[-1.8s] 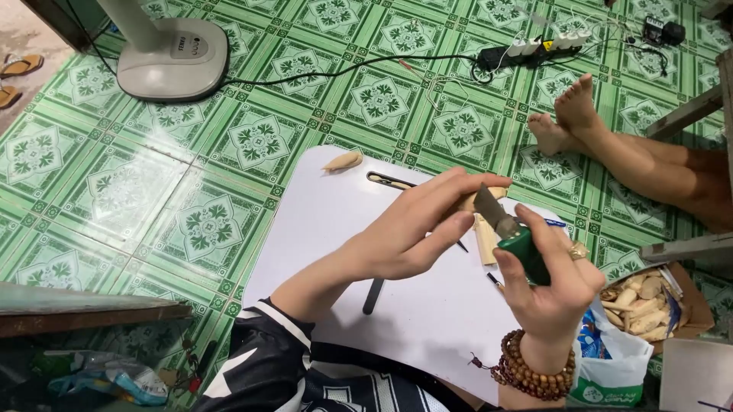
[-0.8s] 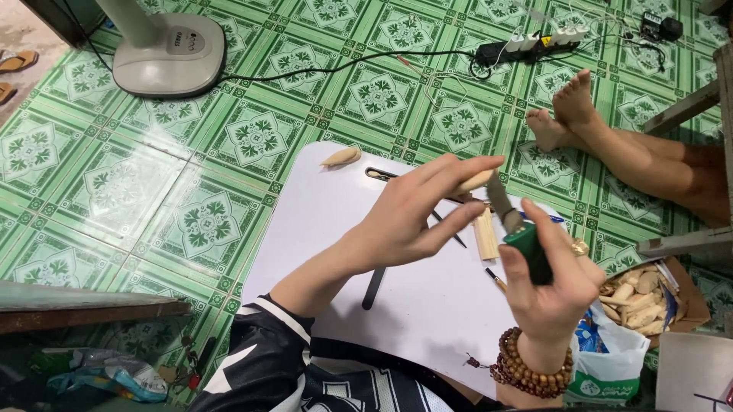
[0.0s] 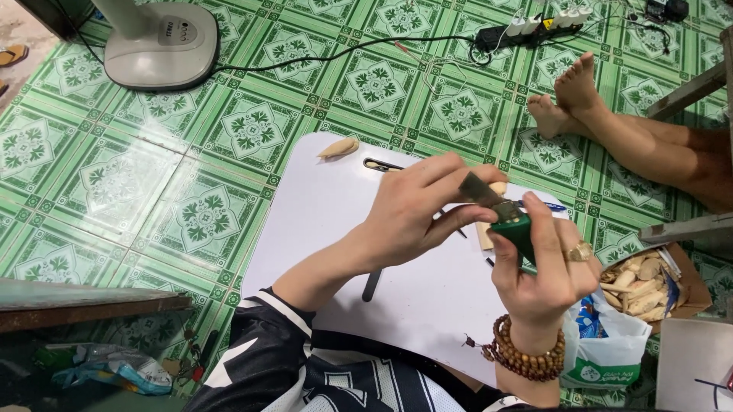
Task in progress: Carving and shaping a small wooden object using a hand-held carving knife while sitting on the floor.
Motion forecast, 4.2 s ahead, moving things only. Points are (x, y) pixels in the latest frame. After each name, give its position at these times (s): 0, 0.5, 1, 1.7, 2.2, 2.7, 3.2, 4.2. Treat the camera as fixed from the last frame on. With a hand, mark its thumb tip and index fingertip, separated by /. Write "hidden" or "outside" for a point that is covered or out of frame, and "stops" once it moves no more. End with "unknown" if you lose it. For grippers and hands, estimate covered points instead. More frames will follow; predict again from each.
green-handled utility knife: (513, 225) (558, 217) (543, 219) (561, 215) (536, 212) (539, 211) (528, 219) (556, 218)
small tapered wooden carving piece: (493, 189) (472, 182) (472, 178) (470, 200) (469, 193) (459, 197) (453, 171) (466, 180)
left hand: (489, 212)/(498, 179) (479, 199)/(487, 162) (477, 195)/(490, 157) (476, 206)/(477, 200) (475, 200)/(487, 191) (466, 196)/(469, 193) (460, 181)/(476, 162) (470, 188)/(486, 172)
right hand: (499, 236)/(529, 197) (542, 231)/(569, 195) (528, 234)/(550, 195) (543, 227)/(570, 191) (515, 222)/(538, 190) (515, 218)/(537, 186) (516, 236)/(529, 196) (541, 228)/(566, 193)

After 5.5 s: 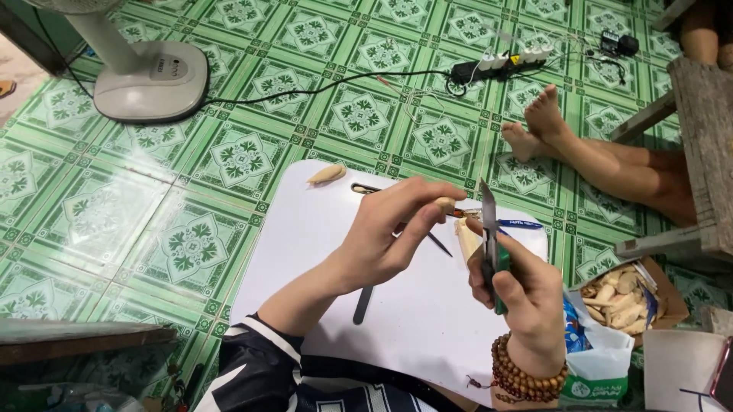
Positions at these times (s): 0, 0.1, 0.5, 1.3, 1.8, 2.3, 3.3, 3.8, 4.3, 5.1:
green-handled utility knife: (494, 248) (492, 249) (486, 242) (495, 226) (484, 234) (522, 225) (501, 240) (495, 239) (485, 240) (485, 236)
small tapered wooden carving piece: (442, 204) (442, 196) (446, 198) (438, 199) (437, 203) (445, 220) (448, 217) (439, 210) (458, 210) (438, 204)
left hand: (436, 207)/(459, 194) (433, 203)/(460, 184) (437, 207)/(464, 184) (450, 212)/(449, 204) (461, 231)/(460, 205) (463, 234)/(454, 226) (461, 231)/(458, 205) (453, 221)/(465, 214) (461, 237)/(465, 205) (463, 232)/(451, 207)
right hand: (499, 273)/(476, 223) (502, 272)/(475, 226) (485, 265)/(487, 221) (484, 238)/(513, 196) (472, 251)/(492, 203) (506, 238)/(541, 197) (484, 253)/(523, 214) (481, 251)/(507, 209) (471, 254)/(499, 211) (471, 249)/(495, 208)

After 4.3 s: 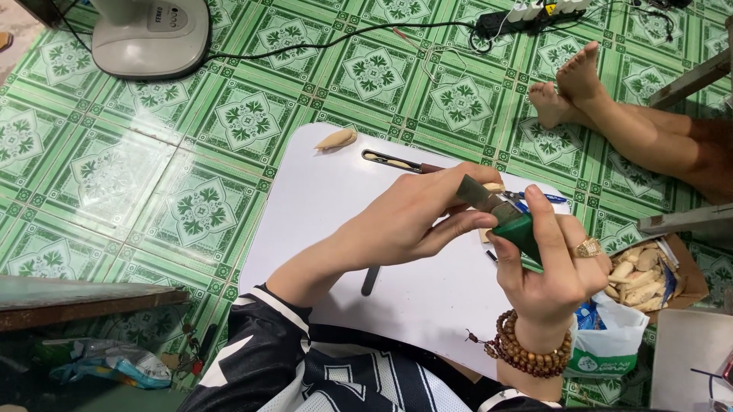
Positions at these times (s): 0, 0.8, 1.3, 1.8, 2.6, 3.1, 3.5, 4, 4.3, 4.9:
green-handled utility knife: (513, 223) (513, 219) (512, 221) (577, 216) (538, 215) (542, 209) (573, 206) (559, 205) (551, 211) (503, 222)
small tapered wooden carving piece: (486, 190) (463, 183) (474, 190) (462, 190) (458, 191) (457, 188) (461, 181) (460, 171) (465, 170) (474, 180)
left hand: (487, 221)/(494, 184) (491, 217)/(478, 187) (488, 219)/(476, 201) (484, 200)/(466, 202) (468, 192)/(464, 204) (468, 189)/(462, 201) (464, 182)/(467, 189) (460, 178)/(478, 171) (461, 177)/(485, 166) (461, 210)/(482, 185)
right hand: (496, 239)/(531, 191) (497, 233)/(527, 187) (490, 232)/(530, 188) (555, 232)/(593, 183) (516, 228)/(556, 184) (513, 223)/(559, 188) (563, 223)/(568, 185) (557, 228)/(540, 189) (558, 229)/(540, 176) (496, 244)/(514, 197)

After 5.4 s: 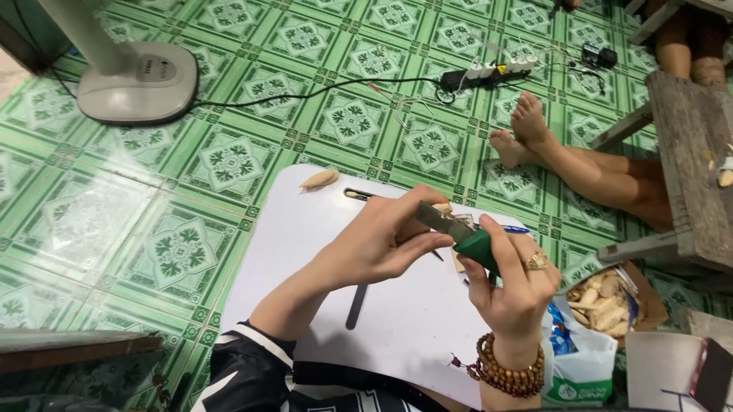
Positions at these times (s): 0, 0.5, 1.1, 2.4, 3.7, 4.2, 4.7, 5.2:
green-handled utility knife: (472, 241) (468, 237) (471, 227) (510, 233) (504, 237) (473, 242) (480, 241) (496, 235)
small tapered wooden carving piece: (440, 209) (435, 206) (417, 215) (409, 210) (429, 212) (446, 209) (430, 210) (424, 219)
left hand: (448, 243)/(444, 215) (444, 236)/(441, 219) (446, 221)/(434, 221) (420, 212)/(430, 210) (437, 219)/(449, 203) (445, 235)/(457, 208) (458, 244)/(457, 207) (452, 228)/(436, 224)
right hand: (467, 259)/(486, 219) (461, 254)/(483, 216) (462, 240)/(487, 209) (514, 248)/(508, 214) (485, 251)/(511, 212) (459, 255)/(482, 223) (466, 260)/(484, 219) (481, 250)/(510, 216)

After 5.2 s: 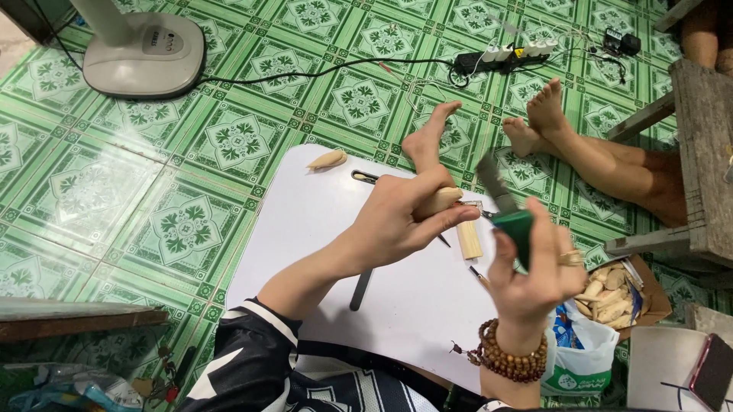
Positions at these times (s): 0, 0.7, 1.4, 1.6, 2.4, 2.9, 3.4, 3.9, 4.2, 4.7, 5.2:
green-handled utility knife: (512, 220) (489, 230) (519, 229) (491, 232) (547, 228) (489, 235) (541, 228) (489, 237) (531, 226) (516, 232) (513, 228)
small tapered wooden carving piece: (440, 200) (463, 201) (450, 192) (443, 204) (437, 202) (459, 202) (440, 200) (452, 207) (442, 202) (432, 194) (437, 204)
left hand: (468, 210)/(452, 206) (471, 223)/(476, 199) (464, 198)/(472, 194) (465, 227)/(480, 204) (467, 221)/(445, 209) (467, 233)/(463, 207) (467, 219)/(446, 207) (472, 243)/(440, 218) (474, 221)/(433, 209) (447, 193)/(443, 207) (462, 206)/(441, 218)
right hand: (496, 234)/(528, 201) (473, 245)/(502, 209) (501, 243)/(530, 207) (476, 245)/(502, 207) (533, 243)/(559, 209) (479, 250)/(505, 213) (523, 243)/(558, 207) (482, 253)/(503, 213) (519, 243)/(552, 205) (497, 244)/(523, 209) (496, 242)/(518, 209)

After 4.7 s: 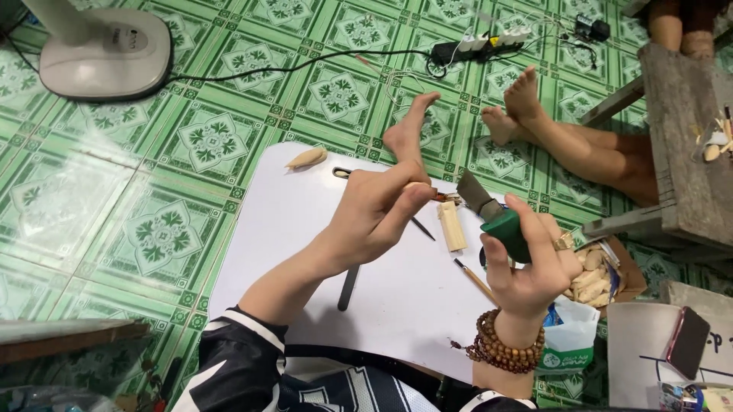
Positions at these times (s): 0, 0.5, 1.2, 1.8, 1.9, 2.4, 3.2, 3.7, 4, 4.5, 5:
green-handled utility knife: (499, 222) (496, 218) (474, 223) (478, 218) (479, 216) (490, 218) (543, 208) (475, 218) (480, 214) (514, 210) (515, 243)
small tapered wooden carving piece: (413, 189) (419, 200) (425, 188) (441, 196) (440, 191) (430, 188) (423, 188) (446, 189) (449, 188) (426, 186) (448, 219)
left hand: (429, 187)/(426, 202) (444, 200)/(424, 214) (447, 224)/(451, 179) (450, 213)/(450, 201) (454, 210)/(445, 202) (459, 224)/(440, 201) (455, 203)/(423, 193) (457, 225)/(456, 190) (461, 215)/(451, 195) (439, 196)/(437, 191) (454, 231)/(457, 213)
right hand: (481, 236)/(505, 199) (481, 233)/(500, 198) (459, 244)/(482, 197) (461, 232)/(495, 191) (462, 233)/(496, 190) (481, 237)/(508, 195) (527, 226)/(554, 190) (465, 236)/(489, 197) (470, 229)/(500, 190) (505, 225)/(522, 189) (480, 231)/(489, 220)

